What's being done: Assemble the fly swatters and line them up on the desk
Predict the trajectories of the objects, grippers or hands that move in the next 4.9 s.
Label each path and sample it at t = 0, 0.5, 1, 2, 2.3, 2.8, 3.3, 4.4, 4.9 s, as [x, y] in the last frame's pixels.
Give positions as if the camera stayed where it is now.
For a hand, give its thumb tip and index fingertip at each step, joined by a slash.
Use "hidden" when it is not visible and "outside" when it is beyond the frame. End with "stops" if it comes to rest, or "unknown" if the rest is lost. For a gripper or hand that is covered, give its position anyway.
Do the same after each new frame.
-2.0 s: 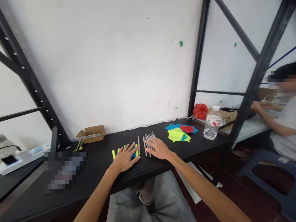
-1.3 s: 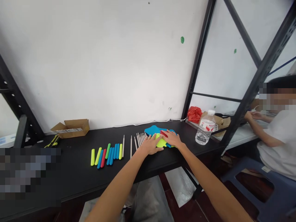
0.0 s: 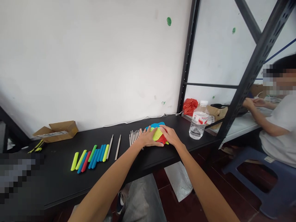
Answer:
yellow swatter handle: [74, 161] [74, 161] [74, 161] [74, 161] [74, 161] [66, 164] [89, 169] [90, 168] [92, 170]
metal rod: [110, 147] [110, 147] [110, 147] [110, 147] [109, 149] [114, 141] [128, 148] [126, 147] [125, 150]
red swatter head: [162, 139] [163, 140] [162, 139] [156, 142] stops
pile of colorful swatter heads: [157, 131] [156, 132] [155, 133] [147, 135] stops
right hand: [161, 127]/[159, 125] [163, 126]/[162, 124] [164, 125]/[161, 125] [118, 164]/[120, 150] [110, 149]/[111, 151] [110, 147]/[112, 150] [120, 149]/[123, 150] [115, 151]/[120, 151] [105, 163]/[108, 159]

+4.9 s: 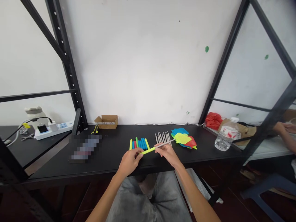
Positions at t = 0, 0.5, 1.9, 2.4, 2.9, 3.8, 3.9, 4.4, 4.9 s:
yellow swatter handle: [147, 151] [143, 146] [141, 152] [140, 153] [143, 152] [140, 153] [139, 154] stops
metal rod: [165, 143] [159, 142] [153, 147] [152, 147] [153, 146] [153, 147] [152, 149] [154, 150] [153, 151]
yellow swatter head: [183, 139] [183, 139] [183, 139] [183, 139] [183, 139] [173, 141] [172, 143] stops
left hand: [142, 154]/[144, 154] [138, 146]/[138, 152] [144, 153]/[145, 154] stops
right hand: [156, 148]/[155, 147] [165, 139]/[162, 141] unknown

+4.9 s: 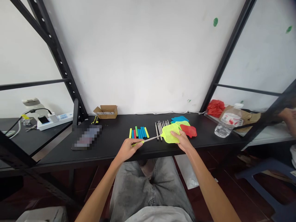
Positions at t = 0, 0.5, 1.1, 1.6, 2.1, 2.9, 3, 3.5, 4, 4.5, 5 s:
yellow swatter handle: [137, 143] [137, 144] [138, 143] [129, 135] hidden hidden hidden hidden [114, 143] stops
metal rod: [152, 139] [151, 140] [149, 141] [139, 128] [118, 130] stops
yellow swatter head: [171, 133] [167, 134] [165, 135] [153, 117] [118, 122] [121, 123] stops
yellow swatter handle: [130, 133] [130, 133] [130, 133] [130, 133] [130, 133] [130, 133] [130, 132] [129, 136] [141, 134] [148, 139] [147, 140]
metal rod: hidden hidden hidden hidden [157, 131] [156, 129] [154, 128] [171, 126] [173, 131] [168, 132] [168, 132]
left hand: [143, 143]/[145, 141] [143, 144]/[145, 142] [142, 143]/[144, 142] [132, 135]/[135, 130] [118, 138]/[118, 133] [132, 137]/[132, 137] [130, 137]/[131, 138] [128, 139]/[127, 137] [137, 138]/[138, 136] [143, 142]/[145, 141] [143, 143]/[145, 141]
right hand: [172, 133]/[170, 129] [169, 135]/[166, 132] [165, 136]/[163, 136] [170, 129]/[165, 128] [168, 131]/[165, 132] [156, 134]/[159, 133] [157, 133]/[159, 134] [165, 130]/[165, 134] [169, 130]/[163, 132] [166, 131]/[165, 134] [166, 131]/[165, 134]

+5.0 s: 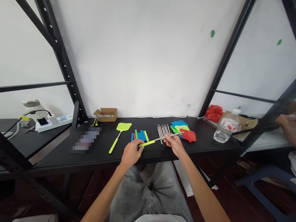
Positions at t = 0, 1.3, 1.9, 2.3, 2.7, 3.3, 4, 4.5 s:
yellow swatter handle: [147, 144] [146, 141] [139, 143] [139, 145] [140, 146] [137, 142] stops
metal rod: [167, 136] [162, 135] [155, 141] [155, 142] [156, 143] [152, 137] stops
yellow swatter head: [182, 128] [182, 128] [182, 128] [182, 128] [182, 128] [180, 127] [181, 116] [172, 130]
red swatter head: [189, 136] [189, 136] [189, 136] [189, 136] [189, 136] [188, 138] [194, 145] [194, 145]
left hand: [142, 146]/[144, 145] [141, 142]/[144, 143] [139, 139]/[140, 144] [142, 142]/[142, 145] [144, 146]/[145, 145] [140, 141]/[142, 140] stops
right hand: [166, 135]/[165, 138] [171, 132]/[168, 132] [163, 137]/[161, 143] [162, 138]/[164, 147] [162, 138]/[165, 147] [176, 130]/[185, 123] [179, 114]/[184, 111] [177, 127]/[174, 126]

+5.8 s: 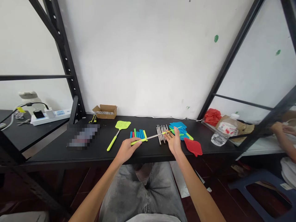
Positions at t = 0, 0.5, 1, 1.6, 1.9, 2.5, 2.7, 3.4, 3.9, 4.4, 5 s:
yellow swatter handle: [139, 141] [138, 143] [133, 144] [120, 136] [122, 138] [119, 139] stops
metal rod: [154, 136] [154, 137] [153, 136] [125, 130] stops
yellow swatter head: [172, 130] [170, 130] [169, 129] [130, 122] [132, 122] stops
blue swatter handle: [131, 135] [131, 135] [131, 135] [131, 135] [131, 135] [131, 135] [131, 135] [140, 133] [147, 141] [147, 142] [146, 145]
metal rod: hidden hidden hidden [158, 136] [158, 136] [158, 134] [156, 133] [167, 133] [166, 133] [166, 132] [161, 135]
left hand: [141, 141]/[142, 142] [141, 142]/[143, 143] [141, 144]/[143, 143] [122, 138]/[123, 135] [125, 138]/[124, 138] [131, 141]/[133, 141] [132, 142]/[133, 142] [136, 139]/[139, 134] [141, 144]/[146, 141] [141, 146]/[146, 143] [145, 147]/[146, 147]
right hand: [175, 129]/[174, 127] [172, 129]/[172, 127] [172, 129]/[173, 124] [172, 129]/[170, 125] [168, 131]/[167, 129] [157, 139]/[161, 142] [158, 139]/[161, 142] [161, 133]/[159, 135] [160, 135]/[158, 136] [157, 137]/[156, 138] [164, 132]/[160, 133]

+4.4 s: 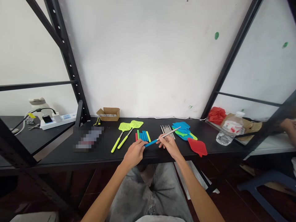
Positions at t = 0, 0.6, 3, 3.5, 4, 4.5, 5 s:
metal rod: [169, 133] [163, 136] [158, 130] [160, 133] [161, 134] [157, 134] [154, 132]
blue swatter head: hidden hidden [192, 130] [182, 125] [178, 123] [173, 119] [168, 115]
right hand: [160, 137]/[159, 138] [167, 133]/[162, 133] [198, 135]/[197, 137] [177, 129]/[177, 129] [171, 127]/[171, 128] [166, 125]/[165, 126] [161, 122]/[160, 123]

